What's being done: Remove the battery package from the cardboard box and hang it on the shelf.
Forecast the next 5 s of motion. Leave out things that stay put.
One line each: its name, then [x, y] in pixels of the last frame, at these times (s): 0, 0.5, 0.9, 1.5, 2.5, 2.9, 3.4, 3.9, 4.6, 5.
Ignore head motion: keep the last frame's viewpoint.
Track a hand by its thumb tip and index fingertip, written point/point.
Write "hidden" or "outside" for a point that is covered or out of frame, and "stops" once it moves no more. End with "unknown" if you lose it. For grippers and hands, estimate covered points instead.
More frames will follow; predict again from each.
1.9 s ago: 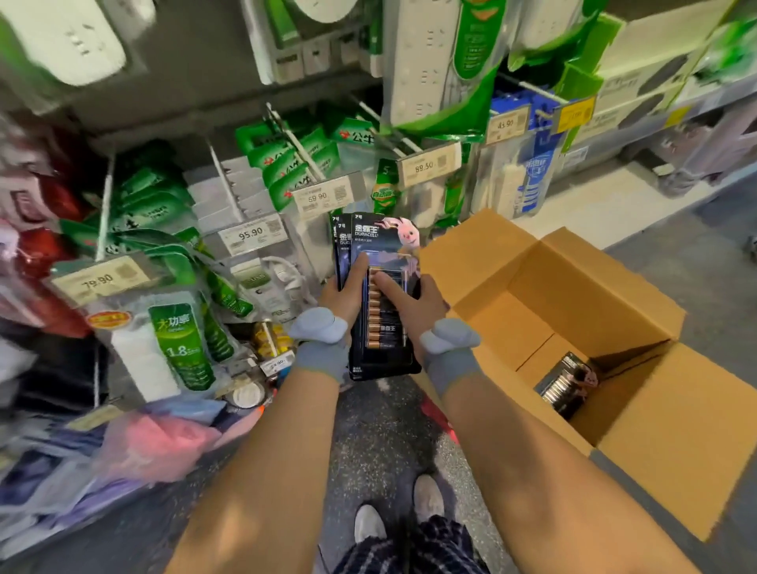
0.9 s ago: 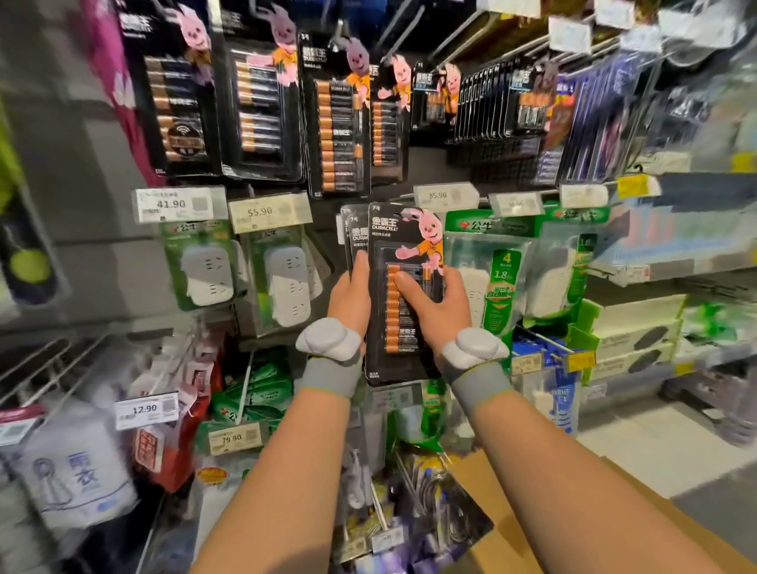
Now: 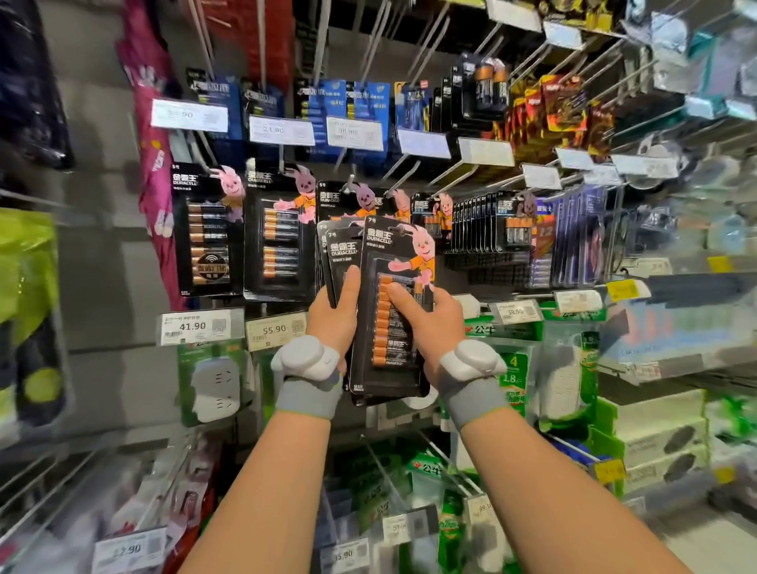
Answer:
black Duracell battery pack: [393, 308] [390, 290] [401, 278] [415, 232] [419, 231] [409, 237] [413, 236] [402, 237] [411, 235] [411, 235]
black Duracell battery pack: [360, 310] [360, 298] [350, 286] [345, 264] [361, 260] [361, 256] [362, 260] [361, 259] [366, 264] [367, 274]
left hand: [355, 265]/[364, 277] [367, 255]/[365, 262] [354, 243]/[347, 246] [346, 222]/[335, 225] [359, 220]/[352, 224] [357, 220]/[352, 222] [359, 220]/[351, 222] [357, 222]/[349, 223] [363, 224]/[355, 225] [367, 229]/[358, 232]
right hand: [386, 284]/[397, 291] [390, 280]/[388, 280] [398, 269]/[397, 267] [414, 219]/[414, 219] [409, 207]/[414, 209] [401, 218]/[409, 217] [410, 241]/[411, 246] [405, 245]/[409, 249] [404, 211]/[400, 227] [372, 256]/[388, 252]

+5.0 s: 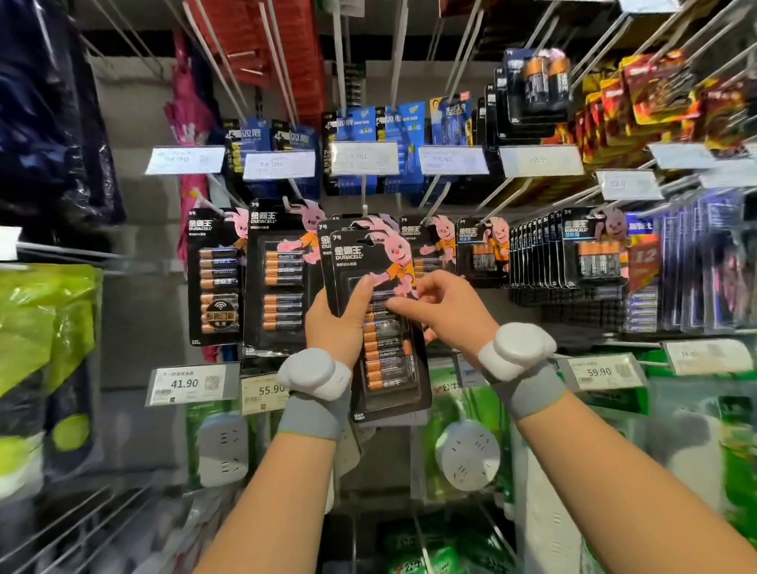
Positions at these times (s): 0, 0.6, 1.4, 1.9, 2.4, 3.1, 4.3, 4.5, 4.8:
black Duracell battery pack: [378, 324] [434, 307] [444, 271] [451, 256] [443, 271] [436, 278] hidden hidden hidden
black Duracell battery pack: hidden [373, 320] [357, 302] [372, 291] [372, 293] [379, 293] [412, 314] [422, 318] [440, 302]
left hand: [373, 269]/[367, 272] [377, 281]/[384, 305] [351, 266]/[360, 286] [366, 263]/[374, 279] [369, 265]/[377, 278] [378, 263]/[385, 279] [411, 282]/[414, 292] [421, 288]/[429, 298] [401, 278]/[418, 306]
right hand: [385, 301]/[408, 294] [439, 285]/[456, 278] [450, 248]/[464, 243] [455, 233]/[467, 231] [444, 248]/[458, 242] [436, 261]/[454, 255] [425, 305]/[417, 300] [437, 306]/[429, 305] [451, 292]/[443, 290]

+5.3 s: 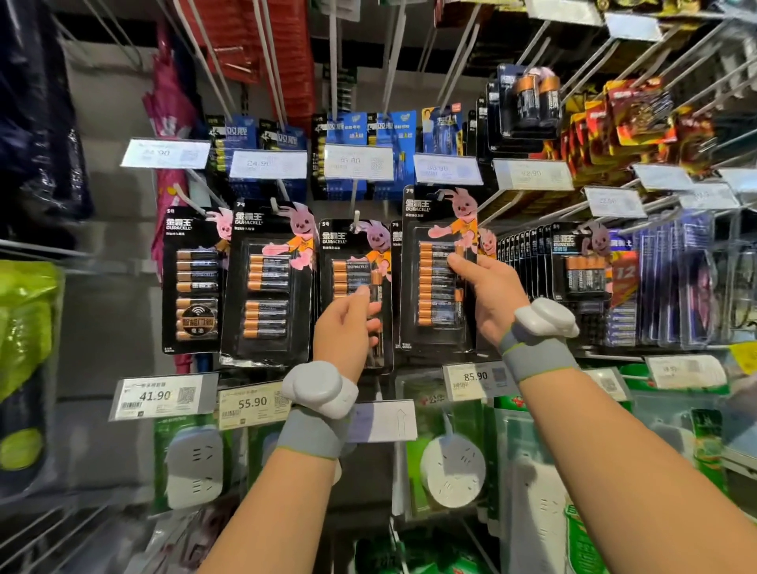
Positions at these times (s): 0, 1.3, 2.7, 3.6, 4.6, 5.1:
black Duracell battery pack: [438, 270] [423, 287] [414, 330] hidden hidden hidden
left hand: [362, 286]/[373, 288] [367, 284]/[376, 291] [407, 425]/[419, 438] outside outside outside
right hand: [446, 261]/[441, 259] [433, 270]/[450, 274] [509, 431]/[515, 454] outside outside outside

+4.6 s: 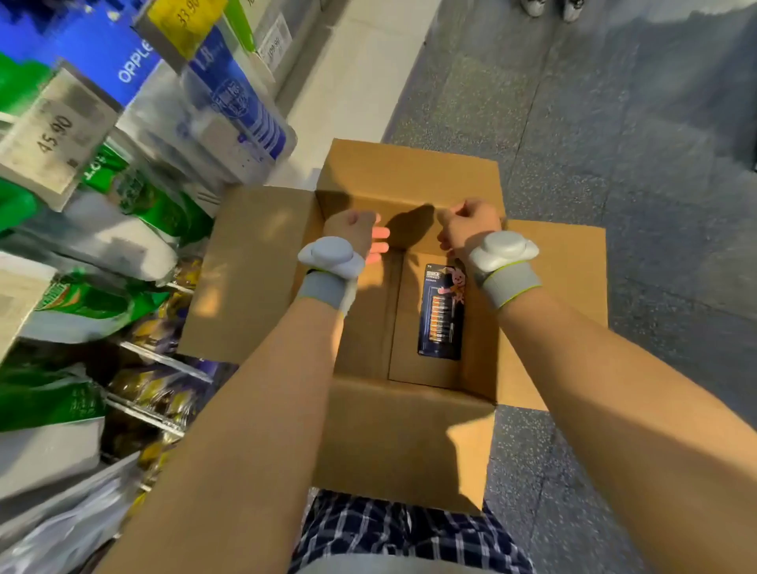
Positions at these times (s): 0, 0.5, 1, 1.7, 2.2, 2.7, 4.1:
black Duracell battery pack: [441, 311] [441, 311] [442, 309] [425, 306] [412, 312] [409, 314] [180, 384]
left hand: [369, 215]/[379, 224] [398, 270]/[401, 274] [409, 314]/[412, 322] [415, 315]/[402, 321] [410, 322]/[400, 324] [400, 325]/[399, 322] [173, 418]/[175, 414]
right hand: [440, 212]/[442, 220] [438, 279]/[438, 279] [436, 318]/[453, 323] [420, 314]/[430, 326] [417, 316]/[418, 326] [412, 314]/[420, 323] [183, 416]/[175, 405]

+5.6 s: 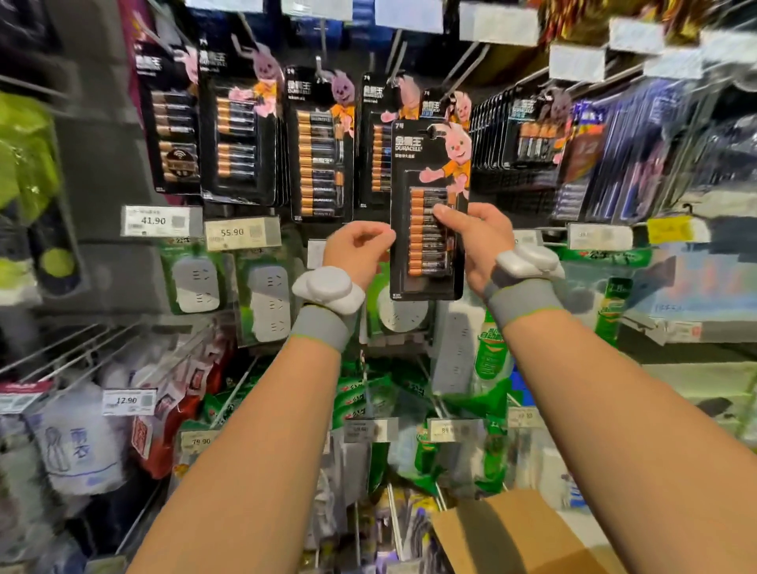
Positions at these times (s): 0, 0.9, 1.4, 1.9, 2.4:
black Duracell battery pack: [428, 211] [400, 120] [403, 130] [393, 138] [390, 135]
left hand: [388, 236]/[392, 232] [363, 147]/[363, 134] [363, 152]/[366, 135] [387, 178]/[370, 144] [399, 191]/[377, 160]
right hand: [433, 210]/[446, 209] [401, 115]/[415, 118] [402, 124]/[416, 129] [386, 126]/[417, 131] [395, 139]/[422, 145]

